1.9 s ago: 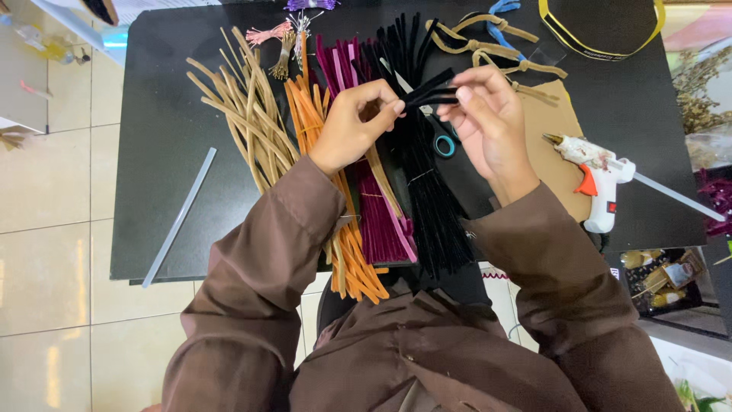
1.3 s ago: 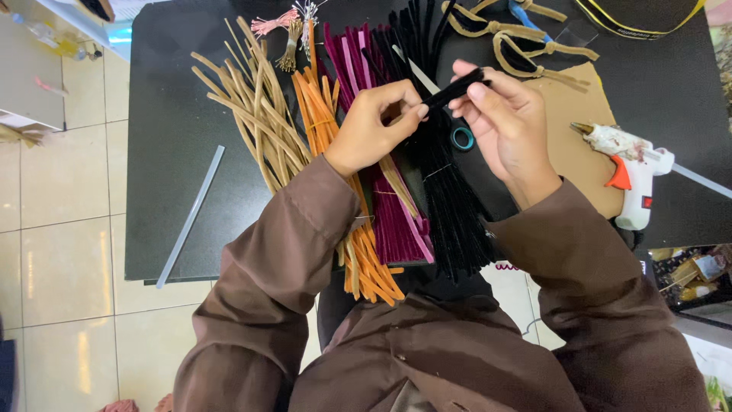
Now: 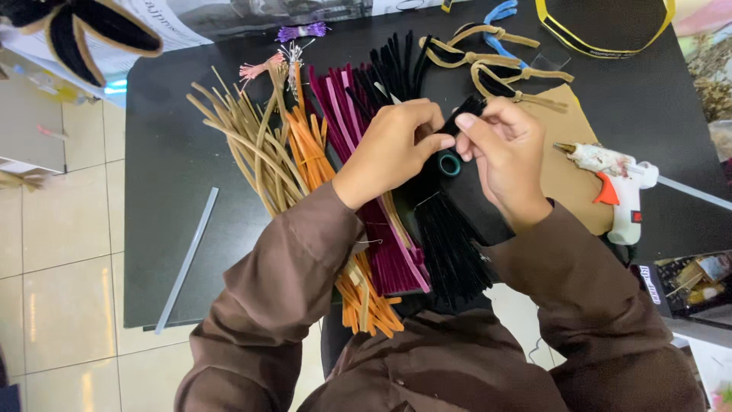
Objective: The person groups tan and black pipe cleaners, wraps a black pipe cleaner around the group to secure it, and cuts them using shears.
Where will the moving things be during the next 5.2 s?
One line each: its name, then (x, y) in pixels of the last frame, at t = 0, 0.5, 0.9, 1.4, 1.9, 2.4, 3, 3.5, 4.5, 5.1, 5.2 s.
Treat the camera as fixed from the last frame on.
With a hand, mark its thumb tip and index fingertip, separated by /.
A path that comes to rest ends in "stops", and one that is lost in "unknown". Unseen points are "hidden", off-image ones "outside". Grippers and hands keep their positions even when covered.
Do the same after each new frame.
small bunch of black pipe cleaners: (461, 118) (463, 120) (430, 81) (437, 76) (441, 86) (429, 86) (419, 82) (412, 78) (428, 89) (431, 90) (432, 93)
tan pipe cleaner strands: (391, 211) (391, 211) (394, 183) (418, 152) (429, 162) (423, 155) (428, 152) (427, 145) (435, 143) (445, 134) (455, 140)
left hand: (446, 137)/(437, 138) (447, 142)/(432, 146) (428, 104)/(411, 119) (444, 103)/(425, 120) (455, 113)/(426, 135) (445, 110)/(416, 126) (436, 102)/(413, 117) (433, 97)/(414, 113) (440, 112)/(411, 125) (441, 111)/(432, 118) (446, 115)/(434, 122)
right hand: (463, 118)/(472, 120) (461, 122)/(471, 125) (457, 125)/(462, 101) (430, 149)/(436, 135) (441, 144)/(446, 154) (437, 139)/(442, 143) (439, 137)/(432, 138) (430, 160)/(437, 133) (452, 129)/(447, 131) (457, 132)/(447, 131) (454, 135)/(452, 133)

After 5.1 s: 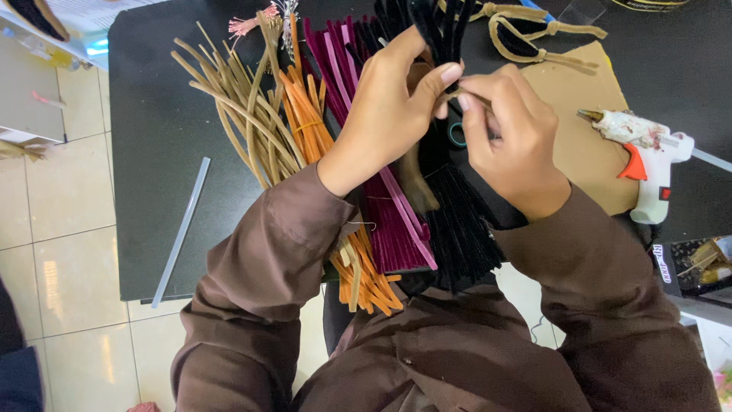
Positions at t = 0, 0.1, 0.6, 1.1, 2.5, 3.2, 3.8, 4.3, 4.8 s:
small bunch of black pipe cleaners: (443, 39) (444, 43) (443, 55) (427, 43) (437, 61) (439, 37) (445, 46) (451, 65) (452, 98)
tan pipe cleaner strands: (457, 94) (469, 101) (457, 114) (454, 98) (498, 68) (490, 61) (494, 71) (508, 62) (489, 79)
left hand: (454, 66)/(443, 74) (460, 70)/(445, 79) (456, 87)/(456, 85) (462, 70)/(453, 82) (476, 74)/(479, 70) (472, 73)/(461, 31) (473, 71)/(453, 44) (478, 80)/(488, 66) (454, 80)/(462, 46)
right hand: (471, 92)/(460, 90) (467, 96)/(465, 92) (459, 108)/(457, 112) (471, 85)/(473, 85) (498, 77)/(496, 80) (485, 69)/(497, 63) (476, 79)/(485, 73) (497, 75)/(493, 62) (474, 97)/(487, 95)

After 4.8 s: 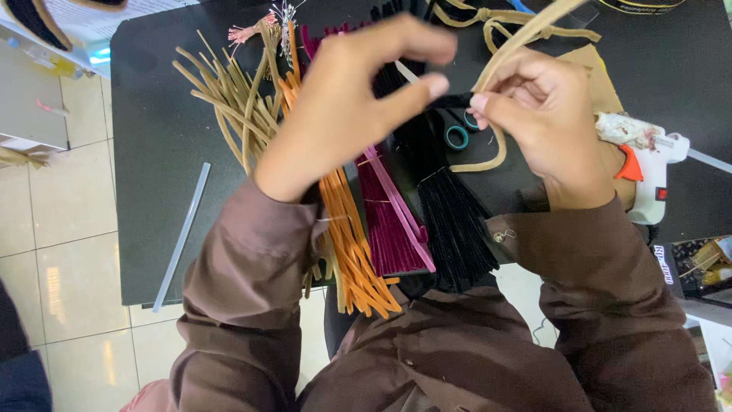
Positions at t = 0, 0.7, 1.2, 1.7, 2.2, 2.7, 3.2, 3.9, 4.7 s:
small bunch of black pipe cleaners: (448, 102) (446, 116) (443, 115) (475, 89) (452, 122) (467, 127) (462, 125) (462, 128) (450, 143)
tan pipe cleaner strands: (485, 82) (468, 80) (464, 79) (477, 71) (471, 88) (473, 79) (470, 77) (471, 81) (462, 95)
left hand: (448, 84)/(455, 51) (466, 103)/(454, 111) (464, 95)/(457, 98) (469, 92)/(449, 110) (465, 96)/(465, 97) (474, 92)/(464, 96) (472, 87)/(460, 88) (472, 83)/(469, 85) (457, 89)/(451, 98)
right hand: (470, 100)/(483, 98) (470, 89)/(481, 86) (469, 89)/(471, 76) (486, 75)/(489, 74) (479, 84)/(482, 86) (485, 80)/(502, 81) (470, 89)/(486, 88) (472, 89)/(476, 91) (458, 103)/(469, 106)

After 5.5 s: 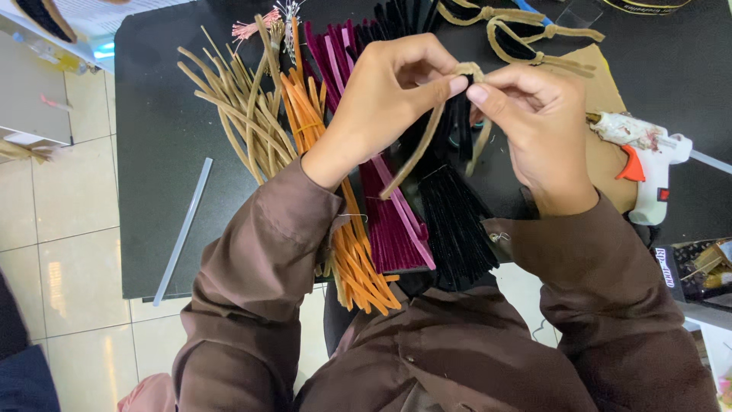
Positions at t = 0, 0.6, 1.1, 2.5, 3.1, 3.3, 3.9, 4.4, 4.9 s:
small bunch of black pipe cleaners: (461, 121) (449, 125) (450, 123) (455, 38) (450, 49) (453, 48) (459, 43) (457, 38) (436, 65)
tan pipe cleaner strands: (468, 72) (468, 77) (476, 79) (468, 45) (463, 55) (469, 56) (473, 53) (474, 49) (453, 66)
left hand: (470, 82)/(461, 84) (465, 85)/(456, 90) (472, 83)/(470, 84) (461, 68)/(449, 19) (457, 58)/(454, 46) (459, 62)/(457, 49) (466, 69)/(459, 55) (467, 67)/(459, 63) (424, 13)/(412, 61)
right hand: (469, 89)/(474, 94) (459, 105)/(471, 109) (457, 110)/(463, 123) (475, 86)/(461, 58) (468, 86)/(442, 92) (462, 89)/(451, 100) (458, 92)/(436, 89) (462, 93)/(441, 114) (454, 109)/(444, 133)

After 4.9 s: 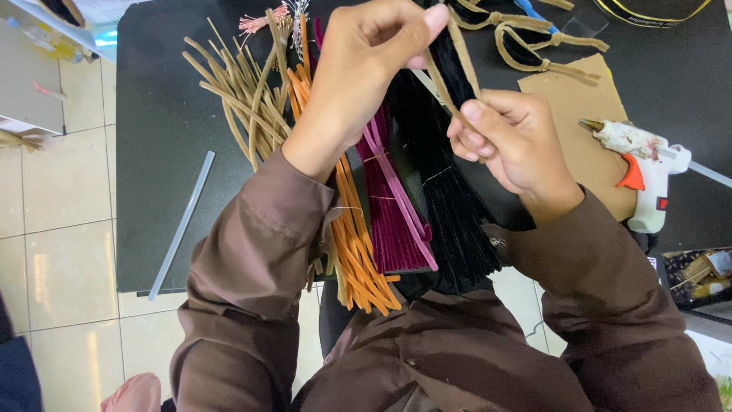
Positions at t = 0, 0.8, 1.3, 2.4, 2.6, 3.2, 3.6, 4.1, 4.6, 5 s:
small bunch of black pipe cleaners: (451, 64) (453, 67) (462, 98) (462, 75) (459, 73) (462, 95) (485, 68) (467, 73) (476, 70) (480, 74)
tan pipe cleaner strands: (468, 66) (471, 67) (481, 86) (502, 46) (486, 68) (486, 77) (497, 74) (480, 82) (485, 81) (487, 85)
left hand: (444, 11)/(428, 59) (445, 23)/(455, 34) (479, 60)/(483, 51) (479, 58)/(473, 57) (477, 55)/(468, 59) (482, 75)/(470, 77) (476, 63)/(500, 59) (469, 87)/(453, 101) (478, 94)/(459, 106) (475, 92)/(466, 96)
right hand: (465, 109)/(453, 133) (469, 106)/(478, 141) (466, 109)/(487, 142) (586, 54)/(588, 7) (580, 85)/(509, 130) (458, 107)/(466, 123) (475, 96)/(474, 109) (457, 107)/(455, 122) (459, 99)/(458, 111) (463, 106)/(452, 105)

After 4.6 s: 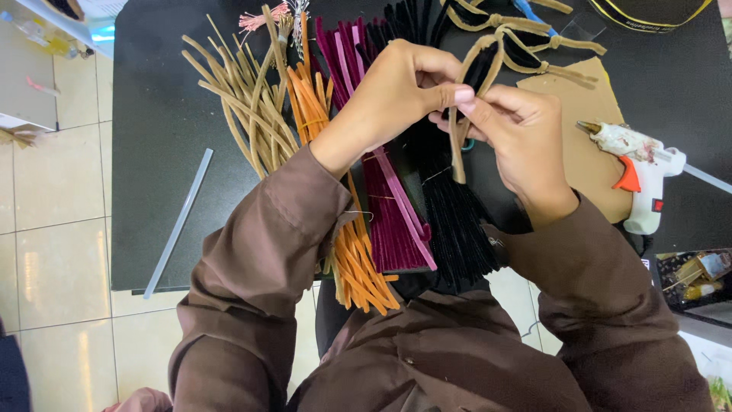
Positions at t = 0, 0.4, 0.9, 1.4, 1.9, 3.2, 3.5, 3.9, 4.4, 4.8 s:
small bunch of black pipe cleaners: (478, 71) (481, 75) (461, 89) (461, 89) (455, 92) (457, 76) (461, 83) (454, 78) (457, 66) (460, 66)
tan pipe cleaner strands: (486, 82) (488, 86) (475, 97) (475, 96) (469, 97) (470, 71) (476, 82) (470, 85) (474, 76) (473, 78)
left hand: (479, 94)/(460, 106) (476, 93)/(468, 97) (470, 62)/(472, 57) (469, 61)/(469, 61) (452, 63)/(448, 69) (461, 57)/(482, 55) (472, 76)/(488, 59) (467, 82)/(460, 83) (470, 81)/(447, 90) (478, 77)/(464, 93)
right hand: (461, 99)/(459, 112) (464, 107)/(453, 106) (454, 108)/(453, 134) (458, 116)/(446, 122) (451, 115)/(450, 143) (477, 90)/(472, 81) (463, 100)/(473, 99) (460, 102)/(465, 103) (466, 93)/(484, 74) (467, 94)/(467, 101)

